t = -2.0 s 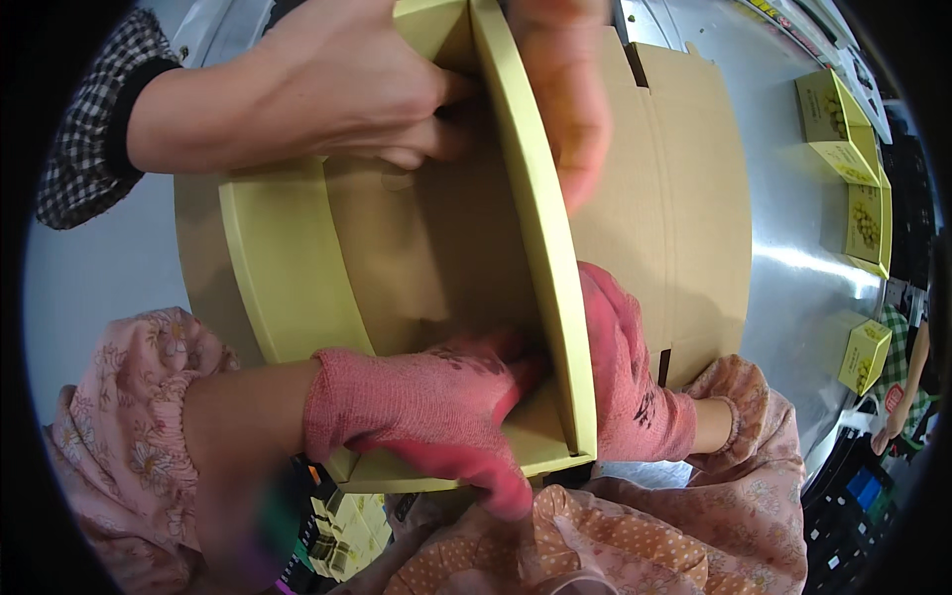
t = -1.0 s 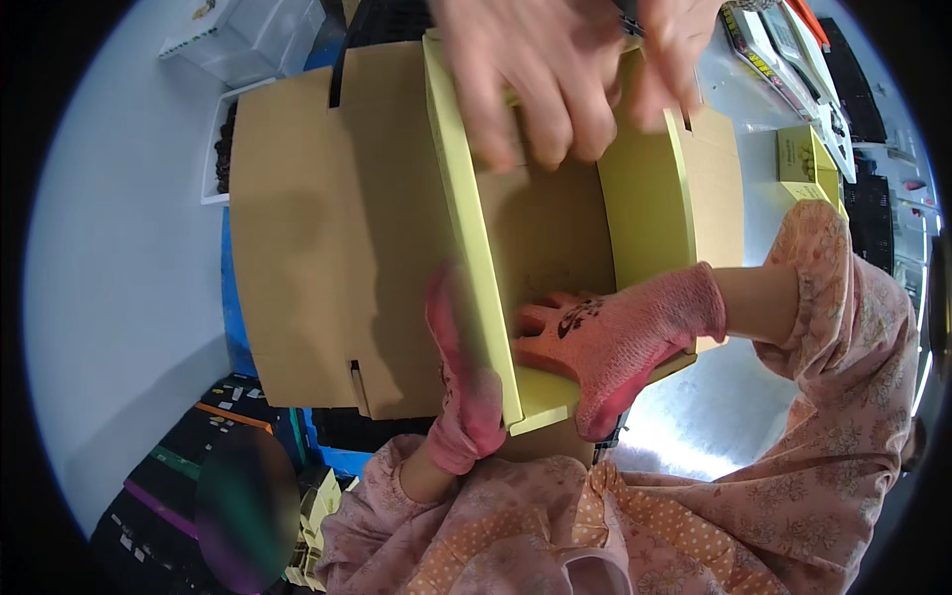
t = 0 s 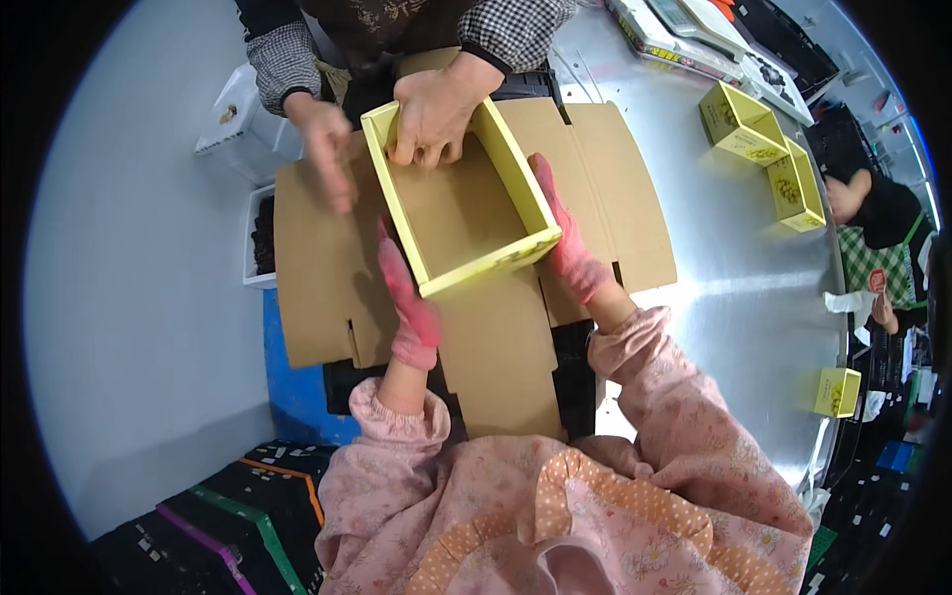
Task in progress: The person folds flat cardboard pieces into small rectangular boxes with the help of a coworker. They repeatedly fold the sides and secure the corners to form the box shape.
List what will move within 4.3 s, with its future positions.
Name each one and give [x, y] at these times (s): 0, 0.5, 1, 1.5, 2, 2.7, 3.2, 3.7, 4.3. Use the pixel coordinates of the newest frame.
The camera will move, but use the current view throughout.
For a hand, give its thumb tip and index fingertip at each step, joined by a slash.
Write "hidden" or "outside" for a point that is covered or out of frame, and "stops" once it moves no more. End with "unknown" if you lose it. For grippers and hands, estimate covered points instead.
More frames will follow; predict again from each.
yellow cardboard box: [458, 196] [830, 249] stops
yellow cardboard box: [483, 312] [488, 305] [474, 258] [487, 237] [485, 235] [491, 249] [483, 227] [474, 177] [478, 180]
left hand: [416, 260]/[395, 223] [317, 285]/[267, 291] [320, 300]/[279, 292] [322, 298]/[295, 283] [399, 287]/[358, 274] [432, 247]/[424, 195] [410, 349]/[422, 298] [468, 271]/[463, 214] [509, 262]/[459, 254]
right hand: [517, 200]/[532, 155] [640, 214]/[665, 204] [648, 231]/[658, 226] [664, 238]/[679, 229] [553, 263]/[576, 228] [558, 250]/[570, 206] [578, 315]/[561, 265] [492, 261]/[529, 235] [568, 364]/[536, 350]

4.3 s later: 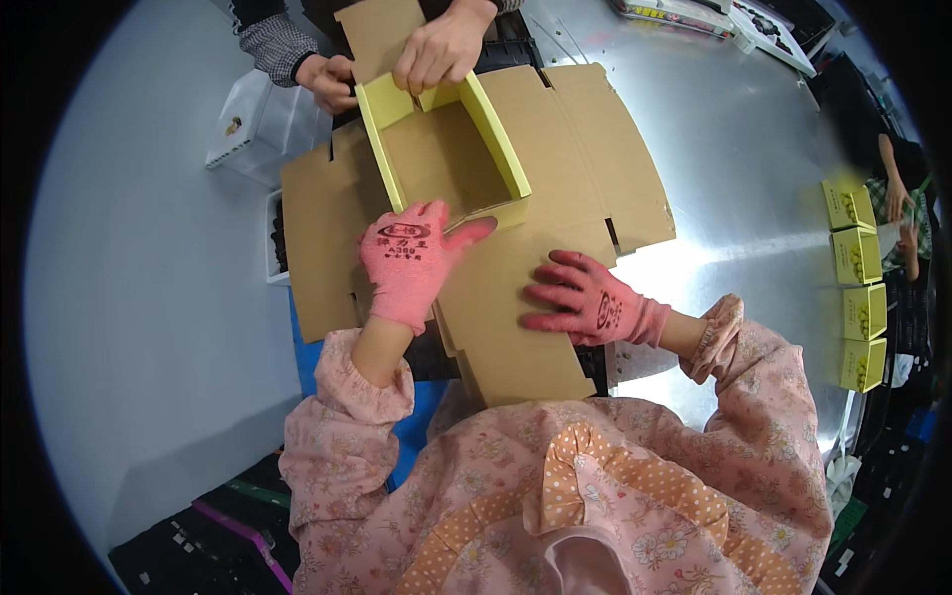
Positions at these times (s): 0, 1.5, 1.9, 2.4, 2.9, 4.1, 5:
yellow cardboard box: [442, 156] [444, 190] [451, 230] [444, 185] [483, 222] [450, 184] [778, 101]
yellow cardboard box: [565, 178] [565, 178] [565, 178] [565, 178] [565, 178] [565, 178] [461, 217]
left hand: [485, 231]/[435, 230] [498, 287]/[510, 242] [494, 304]/[520, 262] [499, 271]/[532, 234] [402, 309]/[414, 289] [364, 234]/[378, 200] [314, 289]/[287, 298]
right hand: [561, 332]/[523, 319] [499, 251]/[510, 167] [499, 264]/[507, 174] [481, 229]/[445, 130] [496, 299]/[455, 284] [510, 157]/[505, 135] [649, 196]/[660, 193]

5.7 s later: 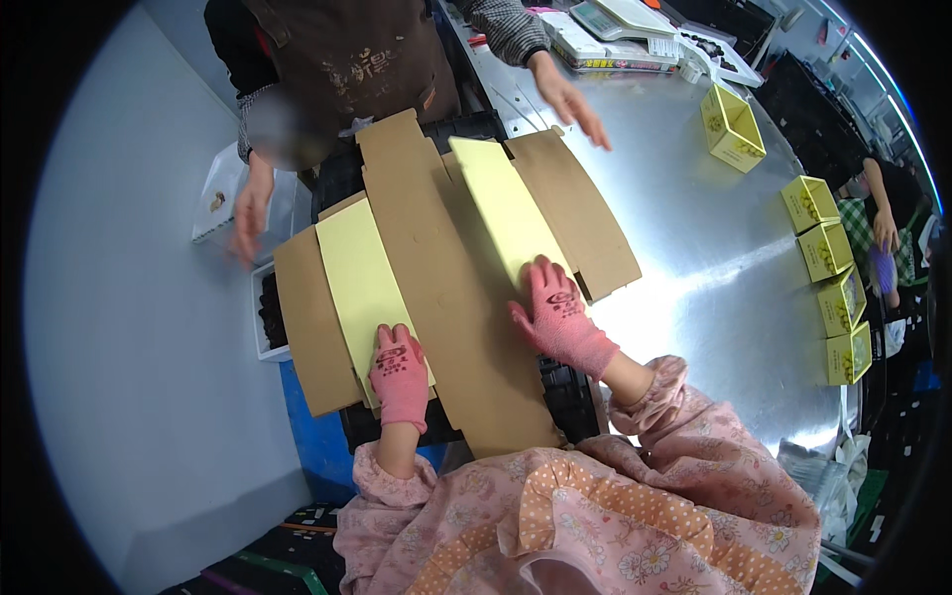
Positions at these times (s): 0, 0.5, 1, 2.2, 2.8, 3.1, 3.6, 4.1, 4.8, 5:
yellow cardboard box: [446, 283] [445, 282] [443, 277] [439, 241] [448, 240] [450, 236] [438, 243] [428, 237] [430, 250] [428, 241]
left hand: [419, 346]/[403, 342] [404, 352]/[350, 346] [443, 314]/[404, 257] [464, 295]/[435, 301] [461, 308]/[441, 300] [462, 310]/[447, 301] [432, 285]/[380, 259] [441, 331]/[418, 303] [482, 367]/[484, 359] [471, 357]/[493, 367]
right hand: [517, 304]/[531, 274] [557, 316]/[586, 274] [509, 286]/[514, 249] [497, 302]/[500, 257] [560, 358]/[532, 334] [550, 356]/[522, 331] [498, 256]/[504, 210] [495, 300]/[482, 277] [494, 345]/[495, 281] [492, 339]/[486, 277]

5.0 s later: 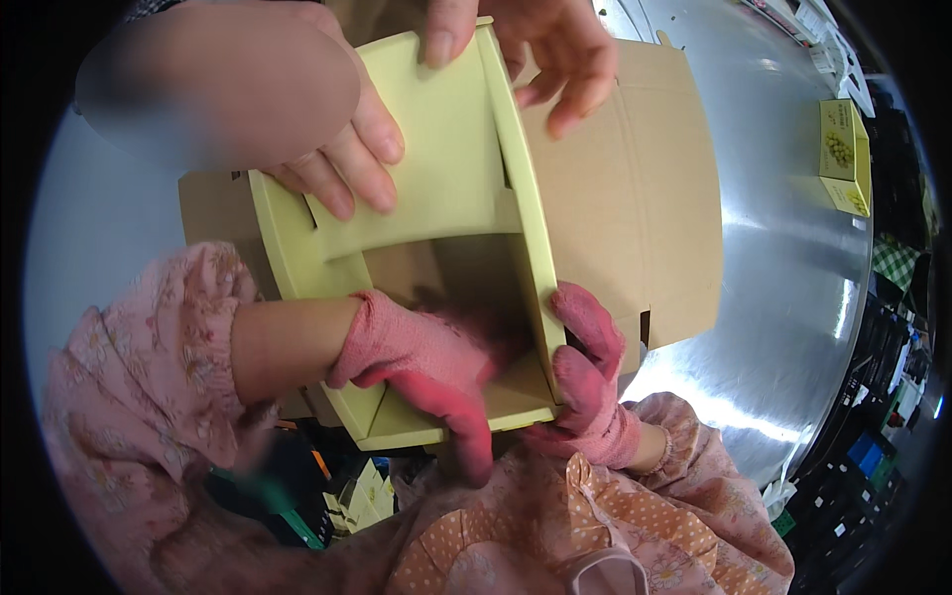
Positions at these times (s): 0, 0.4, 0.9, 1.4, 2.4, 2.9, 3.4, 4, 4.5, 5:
yellow cardboard box: [416, 253] [391, 245] [434, 204] [541, 232] [816, 178] stops
yellow cardboard box: [632, 201] [632, 201] [632, 201] [632, 201] [632, 201] [471, 343] [460, 292] [462, 223] [459, 212] [450, 187]
left hand: [478, 485]/[499, 440] [461, 472]/[532, 423] [460, 426]/[489, 372] [441, 387]/[429, 334] [297, 346]/[230, 342] [286, 322]/[249, 324] [273, 303]/[241, 303] [337, 328]/[311, 316] [362, 300]/[299, 290] [446, 325]/[432, 284]
right hand: [506, 414]/[526, 355] [513, 411]/[500, 363] [507, 455]/[511, 303] [478, 462]/[433, 366] [665, 314]/[700, 276] [545, 347]/[559, 286] [677, 230]/[694, 214] [642, 258]/[672, 227] [614, 271]/[658, 229] [560, 280]/[578, 230]

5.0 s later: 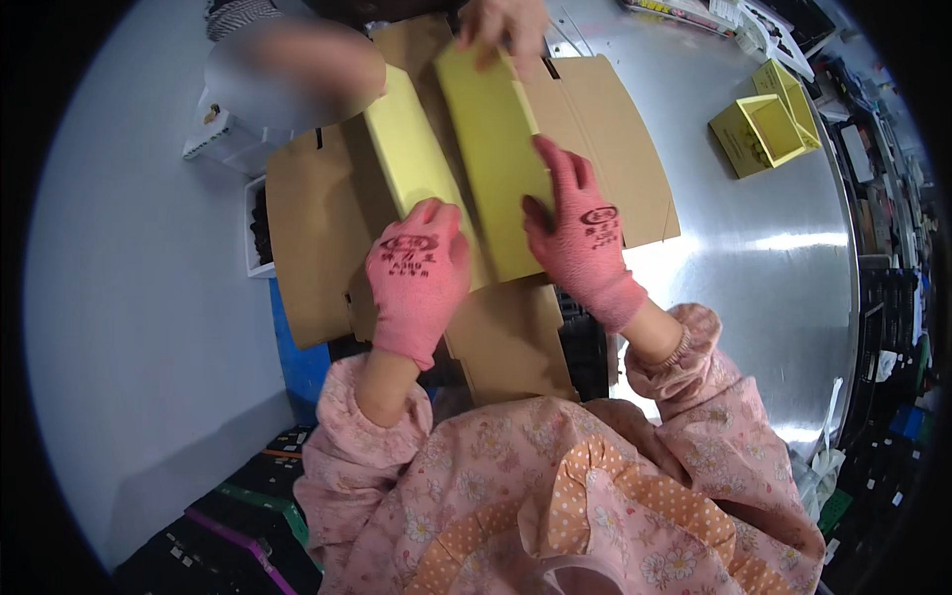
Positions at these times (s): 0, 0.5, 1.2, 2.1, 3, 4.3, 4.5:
yellow cardboard box: [458, 186] [461, 186] [465, 162] [453, 151] [449, 178] [466, 194] [486, 204]
left hand: [454, 244]/[444, 211] [423, 307]/[416, 265] [498, 248]/[443, 241] [453, 205]/[397, 173] [511, 296]/[499, 255] [395, 276]/[379, 238] [441, 261]/[426, 230]
right hand: [536, 206]/[539, 163] [568, 261]/[542, 225] [565, 285]/[540, 252] [514, 179]/[532, 122] [512, 265]/[518, 222] [490, 320]/[464, 272] [503, 302]/[468, 285]

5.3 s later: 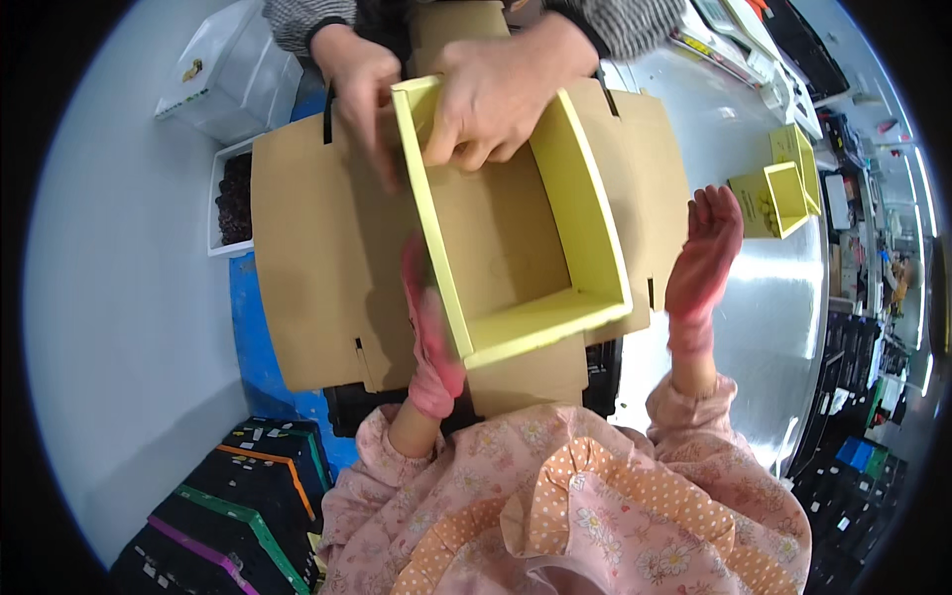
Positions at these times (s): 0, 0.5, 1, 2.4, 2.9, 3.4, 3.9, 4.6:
yellow cardboard box: [506, 223] [793, 160] stops
yellow cardboard box: [350, 253] [350, 253] [522, 266] [559, 293] [532, 244] [547, 218] [545, 230] [580, 230]
left hand: [442, 264]/[421, 223] [381, 243]/[349, 211] [289, 283]/[251, 285] [477, 346]/[466, 306] [441, 318]/[427, 292] [507, 308]/[506, 244] [537, 280]/[485, 250] [519, 265]/[480, 259]
right hand: [693, 220]/[688, 189] [634, 205]/[642, 183] [678, 249]/[686, 244] [598, 288]/[599, 231] [581, 315]/[582, 286] [538, 280]/[557, 254] [547, 279]/[550, 234] [598, 290]/[599, 237]

